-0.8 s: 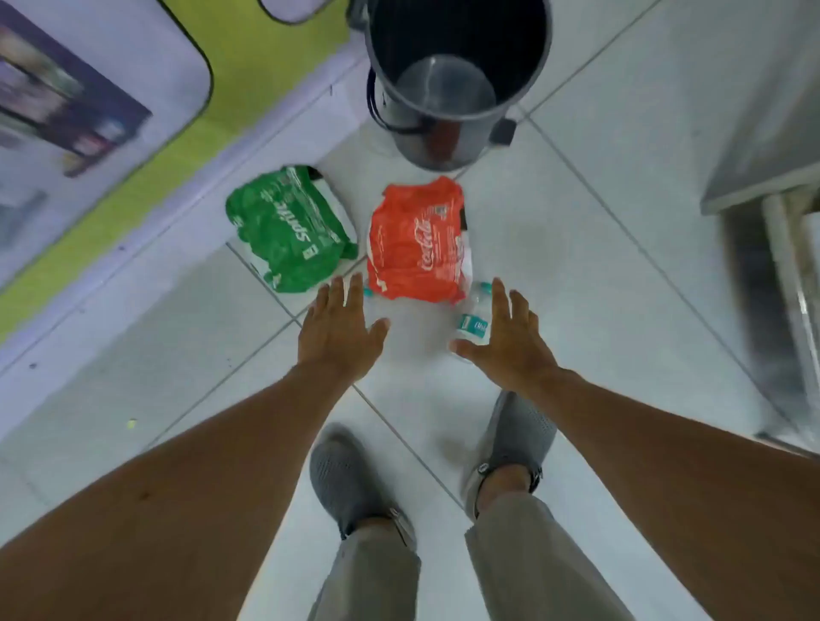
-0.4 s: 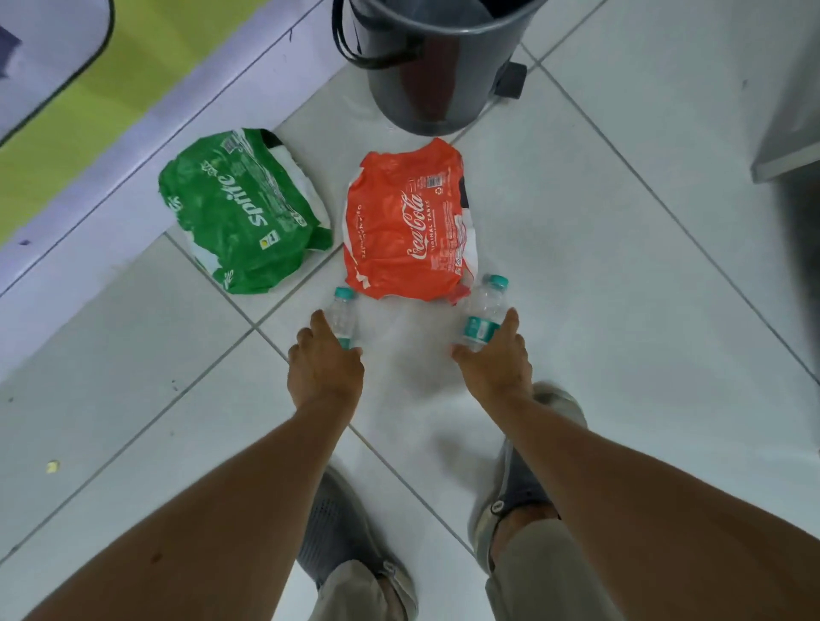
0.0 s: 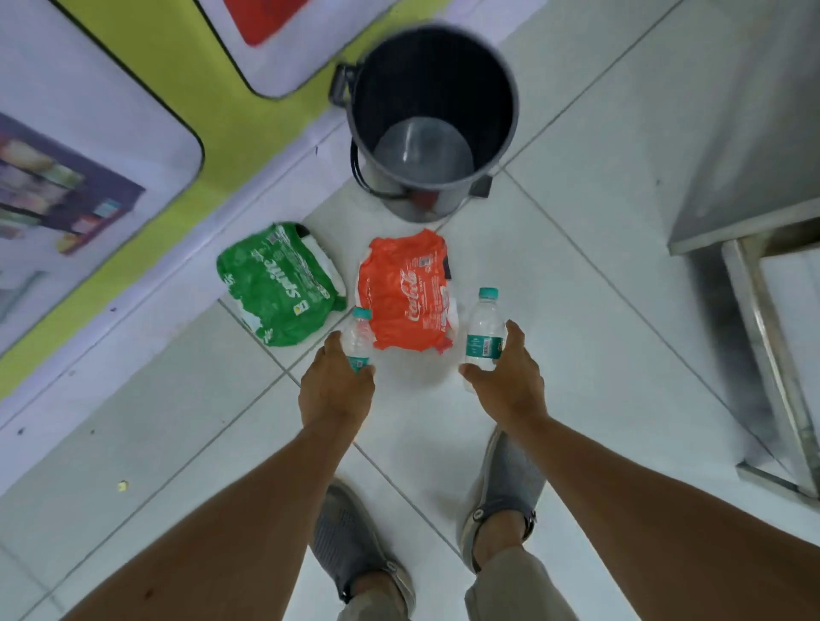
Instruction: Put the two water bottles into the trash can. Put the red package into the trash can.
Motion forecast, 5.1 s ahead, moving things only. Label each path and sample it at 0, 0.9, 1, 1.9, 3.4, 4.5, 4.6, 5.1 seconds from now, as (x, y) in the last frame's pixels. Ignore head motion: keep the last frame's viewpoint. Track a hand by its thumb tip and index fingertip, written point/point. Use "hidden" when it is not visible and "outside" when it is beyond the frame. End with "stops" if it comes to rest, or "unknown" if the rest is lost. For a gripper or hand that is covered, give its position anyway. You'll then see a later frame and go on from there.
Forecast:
small clear water bottle with teal cap: (360, 342) (341, 201) (351, 192) (406, 159) (407, 148) hidden hidden hidden
small clear water bottle with teal cap: (484, 332) (456, 171) (458, 171) hidden (440, 160) hidden hidden hidden
red Coca-Cola plastic package: (406, 292) (406, 292) (406, 292) (406, 292) (405, 293) (425, 74) (440, 80) (433, 126)
left hand: (370, 365)/(342, 340) (355, 206)/(317, 179) (362, 195)/(324, 166) (414, 145)/(373, 128) (402, 328)/(386, 289) (406, 106)/(406, 90) (415, 100)/(413, 93) (417, 148)/(411, 152)
right hand: (462, 365)/(507, 326) (438, 154)/(471, 146) (442, 155)/(475, 147) (478, 222)/(503, 193) (414, 338)/(415, 293) (477, 157)/(470, 94) (469, 143)/(470, 92) (447, 159)/(446, 150)

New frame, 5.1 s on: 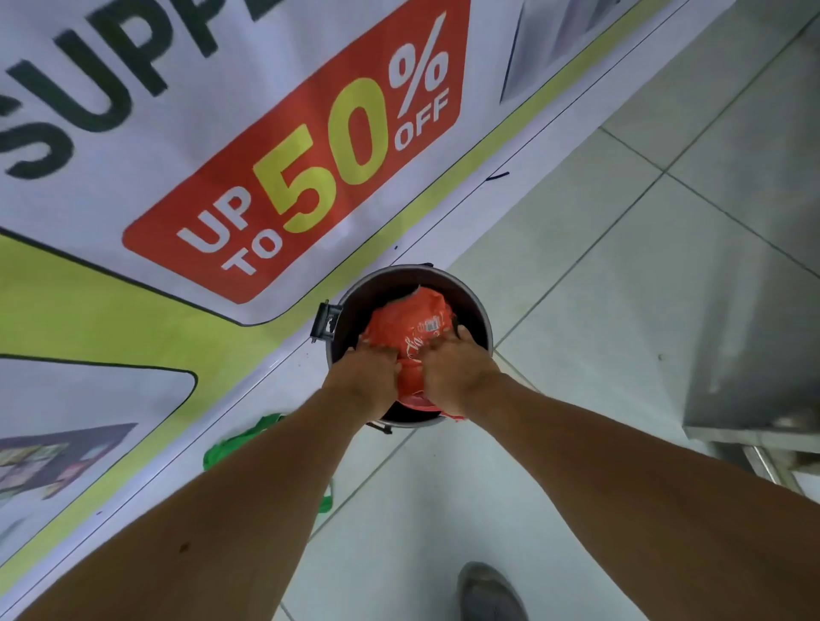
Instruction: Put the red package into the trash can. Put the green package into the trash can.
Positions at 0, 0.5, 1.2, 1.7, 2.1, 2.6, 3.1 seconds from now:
red Coca-Cola plastic package: (411, 343) (399, 359) stops
green Sprite plastic package: (254, 443) (254, 443) (282, 468) (292, 468) (273, 474) (392, 355) (404, 347)
left hand: (395, 369)/(392, 363) (319, 402)/(321, 360) (257, 531)/(231, 449) (258, 512)/(242, 458) (204, 540)/(189, 469) (366, 391)/(341, 324) (372, 382)/(388, 345)
right hand: (426, 376)/(427, 359) (391, 382)/(398, 342) (286, 542)/(264, 470) (303, 505)/(275, 470) (297, 537)/(247, 488) (432, 395)/(403, 332) (422, 374)/(411, 350)

